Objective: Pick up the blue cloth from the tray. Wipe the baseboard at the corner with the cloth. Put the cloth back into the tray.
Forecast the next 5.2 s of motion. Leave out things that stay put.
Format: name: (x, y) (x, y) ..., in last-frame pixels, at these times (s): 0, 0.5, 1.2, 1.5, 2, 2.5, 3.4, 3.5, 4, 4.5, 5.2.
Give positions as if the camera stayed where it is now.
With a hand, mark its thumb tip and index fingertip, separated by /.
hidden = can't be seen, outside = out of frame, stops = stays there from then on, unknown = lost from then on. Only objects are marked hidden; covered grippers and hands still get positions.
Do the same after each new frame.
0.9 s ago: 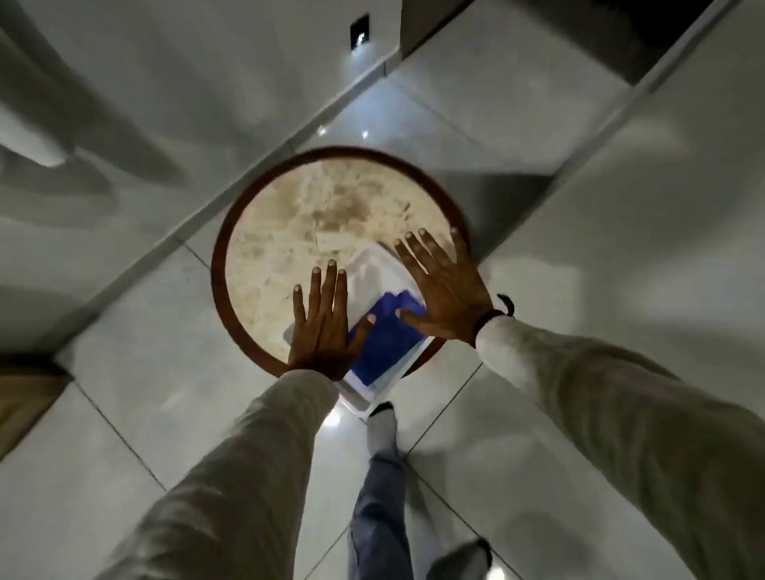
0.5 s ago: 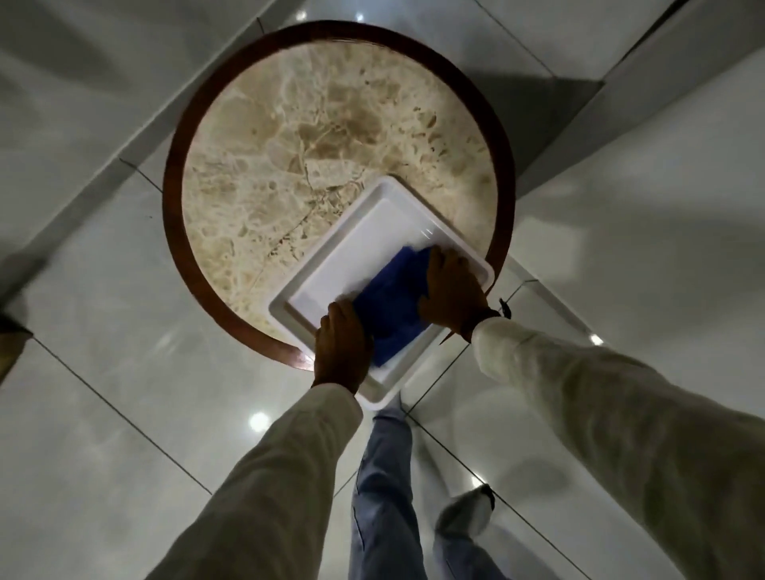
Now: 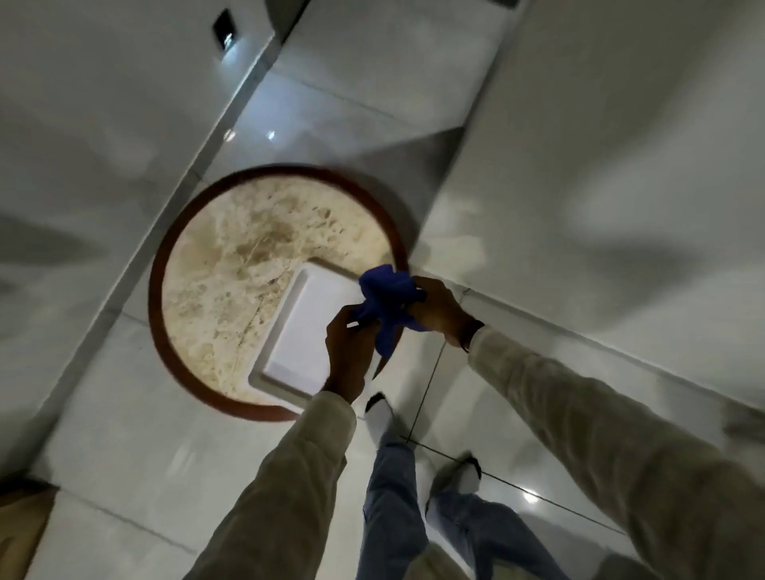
blue cloth: (387, 301) (640, 359) (532, 340) (527, 322) (539, 324) (520, 315) (532, 322) (509, 314) (566, 354) (579, 342) (370, 326)
left hand: (374, 330)/(374, 319) (628, 339)/(624, 354) (535, 318)/(562, 311) (536, 309)/(562, 313) (537, 309)/(562, 314) (537, 310)/(562, 315) (535, 310)/(561, 313) (535, 310)/(561, 313) (558, 348)/(572, 339) (547, 339)/(549, 332) (343, 364)/(335, 345)
right hand: (401, 304)/(401, 301) (635, 374)/(625, 353) (528, 342)/(536, 339) (519, 324)/(524, 319) (533, 327)/(537, 323) (519, 317)/(518, 314) (526, 325)/(529, 321) (506, 316)/(507, 313) (562, 362)/(566, 346) (613, 350)/(595, 327) (404, 303)/(387, 290)

